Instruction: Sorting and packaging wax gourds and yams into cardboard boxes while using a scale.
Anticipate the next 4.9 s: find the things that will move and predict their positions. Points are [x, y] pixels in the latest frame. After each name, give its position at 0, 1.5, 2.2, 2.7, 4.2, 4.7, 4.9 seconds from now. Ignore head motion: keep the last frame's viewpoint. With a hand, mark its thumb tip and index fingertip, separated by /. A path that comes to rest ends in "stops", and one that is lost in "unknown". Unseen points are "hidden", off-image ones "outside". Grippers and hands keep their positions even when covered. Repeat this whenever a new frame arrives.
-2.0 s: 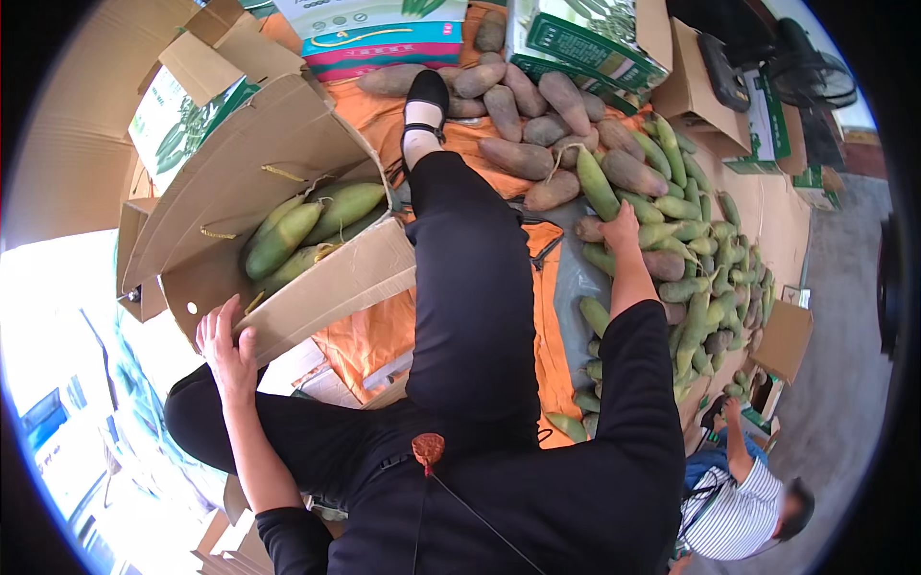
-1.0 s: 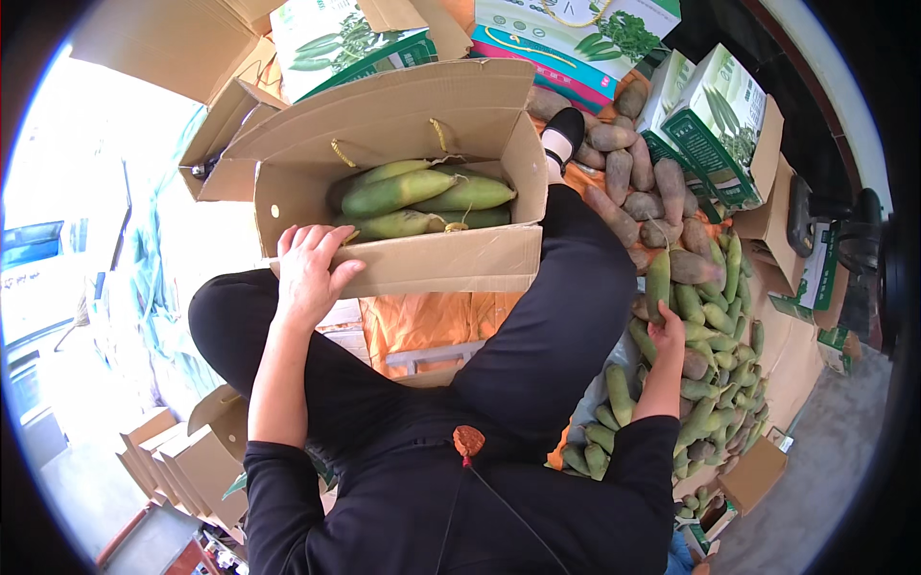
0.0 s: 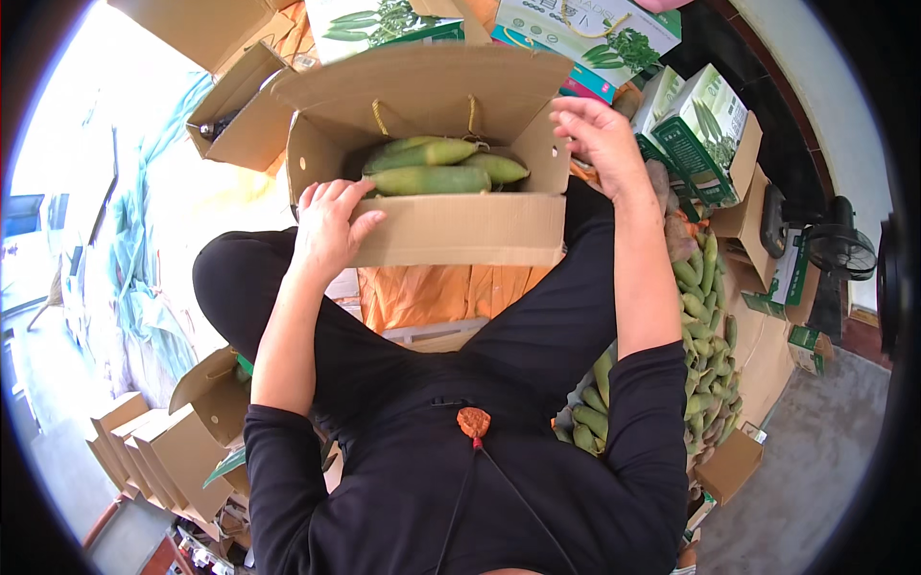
open cardboard box with yellow rope handles: [427, 161] [418, 171] [416, 170] [420, 171] [392, 172] [206, 165] [80, 274]
left hand: [383, 214]/[367, 184] [294, 133]/[267, 137] [278, 131]/[276, 140] [308, 139]/[300, 129] [319, 128]/[291, 130] [172, 126]/[181, 125] [97, 176]/[113, 169]
right hand: [563, 115]/[554, 105] [557, 135]/[560, 129] [556, 136]/[557, 128] [556, 136]/[559, 128] [580, 123]/[579, 116] outside outside

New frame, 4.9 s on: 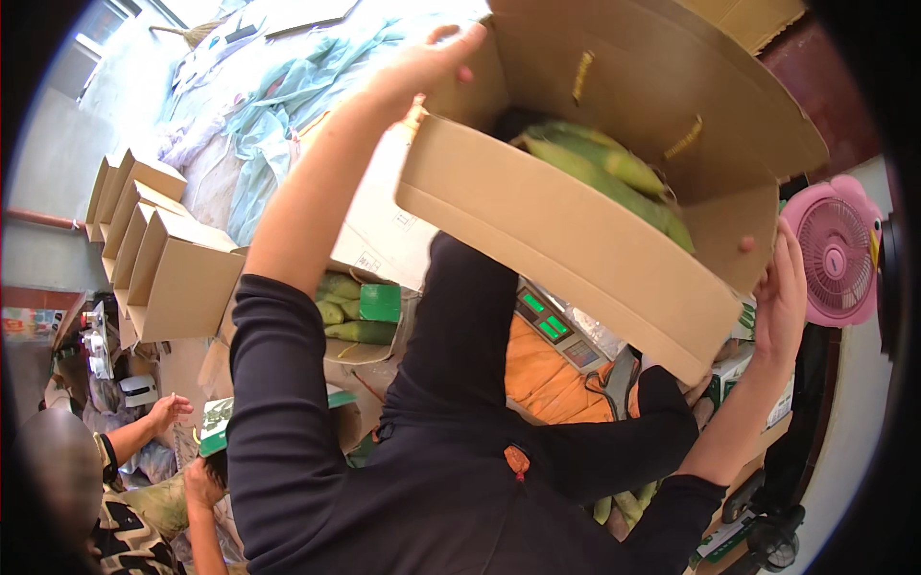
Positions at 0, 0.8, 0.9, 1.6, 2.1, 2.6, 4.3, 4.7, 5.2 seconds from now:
open cardboard box with yellow rope handles: [597, 187] [340, 254] [333, 237] [347, 242] [345, 217] stops
open cardboard box with green printed sides: hidden hidden hidden hidden hidden [682, 566] [722, 356] [668, 255] [673, 252]
left hand: [474, 37]/[460, 42] [268, 228]/[268, 228] [271, 229]/[262, 222] [250, 137]/[238, 119] [525, 144]/[536, 119] [642, 276]/[663, 263] [617, 270]/[671, 278] [603, 271]/[610, 268] [627, 290]/[628, 279]
right hand: [781, 237]/[768, 215] [395, 253]/[413, 242] [409, 250]/[419, 243] [419, 243]/[420, 237] [556, 198]/[553, 187] [699, 504]/[727, 502] [805, 357]/[813, 343] [803, 351]/[809, 333] [714, 429]/[715, 422]

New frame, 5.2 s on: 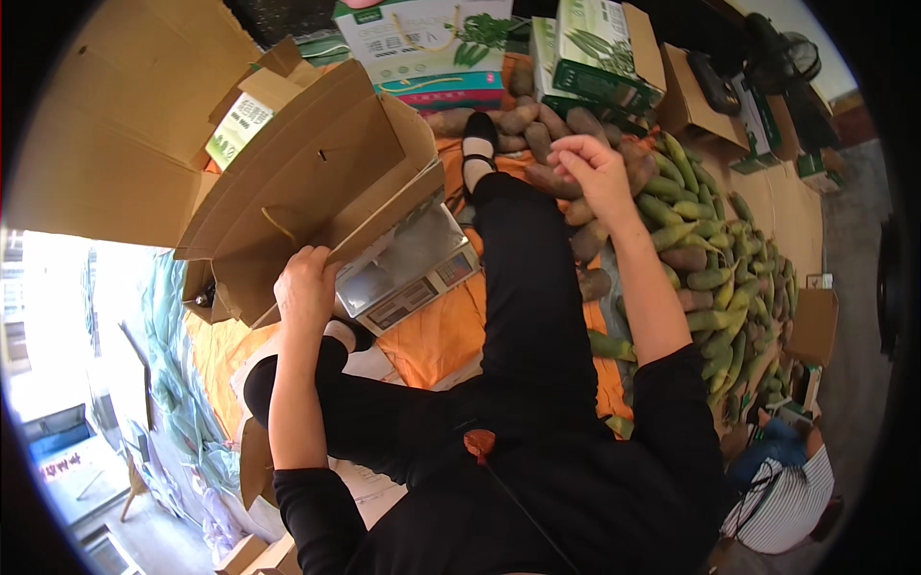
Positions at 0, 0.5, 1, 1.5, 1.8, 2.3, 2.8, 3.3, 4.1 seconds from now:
open cardboard box with green printed sides: [309, 201] [338, 210] [340, 210] [318, 217] [324, 213] [324, 215] [333, 211] [338, 220] [344, 216]
green gourd: hidden hidden [549, 344] [538, 340] [546, 348] [562, 316] [579, 278] [597, 233] [415, 205]
left hand: [338, 265]/[328, 262] [336, 287]/[332, 263] [338, 286]/[334, 274] [323, 290]/[318, 280] [326, 288]/[322, 278] [325, 291]/[322, 281] [333, 290]/[329, 277] [342, 289]/[339, 278] [345, 294]/[342, 285]
right hand: [564, 154]/[555, 149] [533, 305]/[532, 304] [569, 326]/[567, 323] [545, 333]/[543, 327] [554, 330]/[552, 324] [538, 342]/[540, 331] [538, 348]/[549, 334] [603, 237]/[619, 214] [477, 143]/[480, 128]

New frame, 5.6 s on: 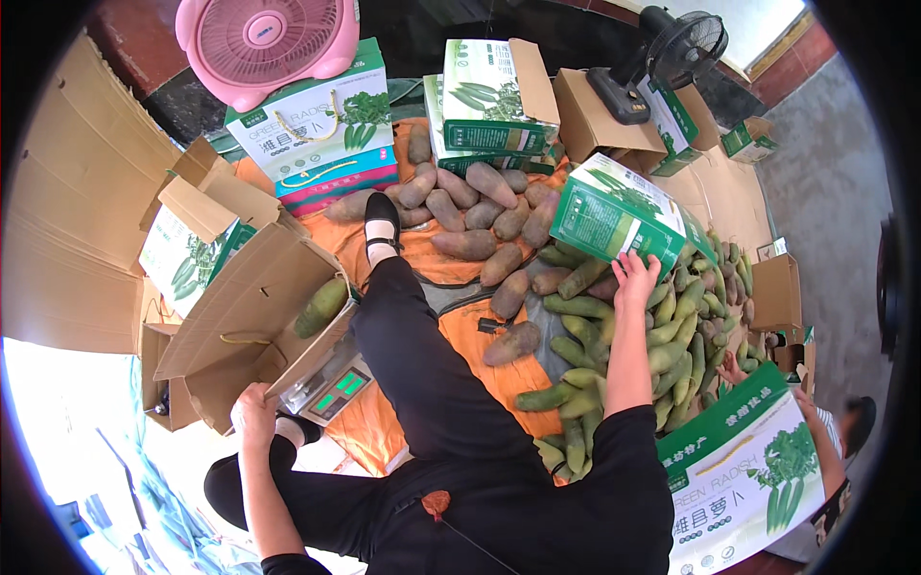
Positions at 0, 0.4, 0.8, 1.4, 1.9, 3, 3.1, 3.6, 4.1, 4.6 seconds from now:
green and white printed carton: [622, 218] [628, 144] [548, 44] [524, 94] stops
green and white printed carton with loose flap: [741, 474] [741, 474] [741, 474] [741, 474] [618, 245] [620, 110] [599, 64] [522, 19] [523, 28] [565, 76]
right hand: [632, 251]/[646, 252] [628, 229]/[646, 224] [550, 114]/[576, 107] [541, 352]/[540, 340] [634, 284]/[646, 282] [671, 220]/[667, 212] [660, 151]/[655, 146] [558, 45]/[562, 42] [542, 50]/[551, 43] [530, 156]/[537, 140]

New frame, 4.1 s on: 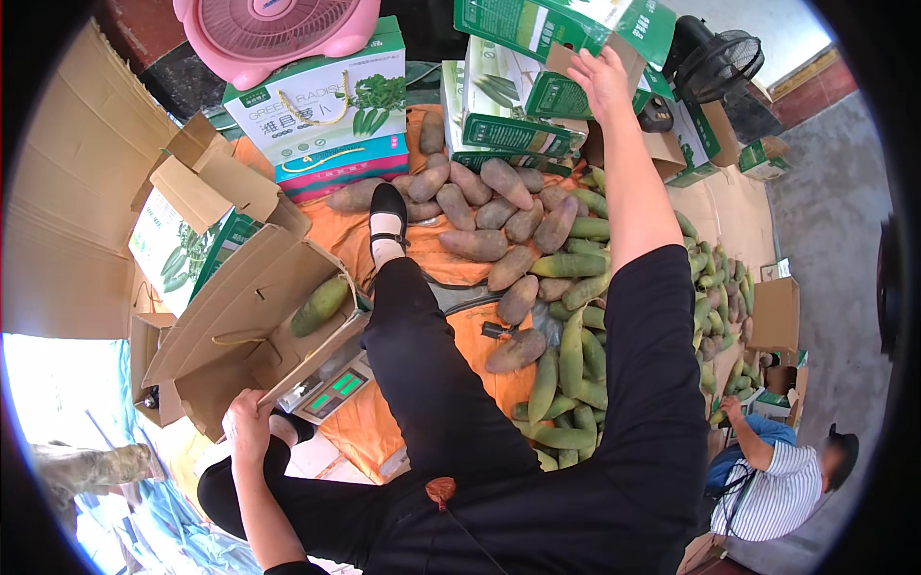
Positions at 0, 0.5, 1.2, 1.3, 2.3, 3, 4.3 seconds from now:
green and white printed carton with loose flap: [564, 23] [522, 73] stops
long green gourd: [571, 352] [571, 352] [570, 354] [570, 351] [469, 252] [300, 372] [300, 372]
green gourd: [543, 385] [543, 385] [543, 385] [543, 385] [543, 385] hidden [539, 362]
right hand: [580, 50]/[589, 42] [556, 161]/[563, 144] [560, 395]/[572, 390] [565, 383]/[588, 372] [516, 296]/[521, 239] [295, 359]/[275, 326] [541, 375]/[543, 345]

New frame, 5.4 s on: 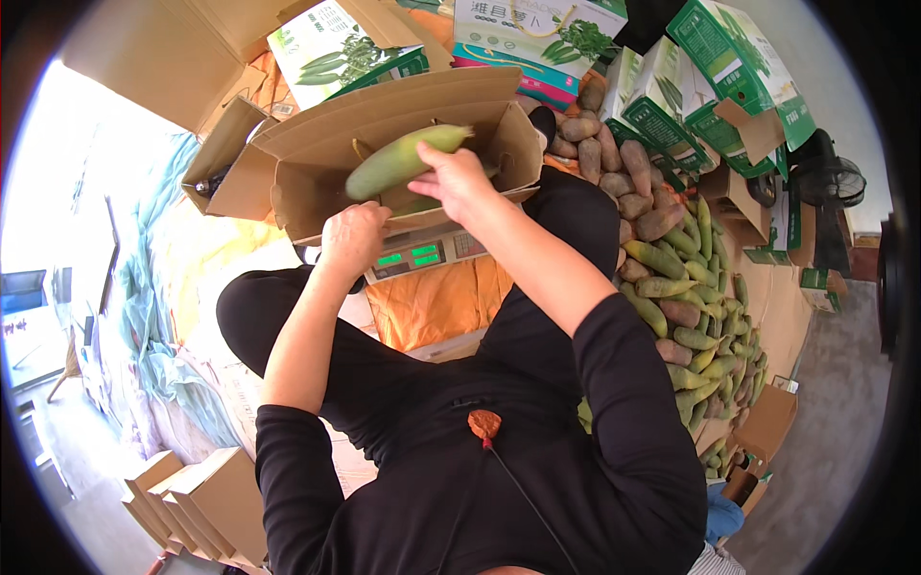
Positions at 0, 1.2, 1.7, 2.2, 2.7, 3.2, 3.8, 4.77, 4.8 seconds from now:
green gourd: [403, 161] [378, 183] stops
green gourd with long thin tip: hidden [556, 393] [580, 376] [669, 203] [350, 158] [409, 191] stops
left hand: [384, 231]/[378, 225] [366, 227]/[367, 216] [372, 230]/[373, 221] [375, 230]/[376, 223] [376, 231]/[375, 225] [375, 228]/[376, 223] [370, 231]/[371, 220] [364, 224]/[362, 215] [362, 225]/[360, 215]
right hand: [413, 146]/[415, 145] [562, 405]/[571, 390] [582, 397]/[594, 375] [659, 244]/[684, 210] [410, 189]/[399, 144] [548, 125]/[540, 116] [575, 148]/[565, 140] [587, 378]/[589, 373] [592, 374]/[594, 368]

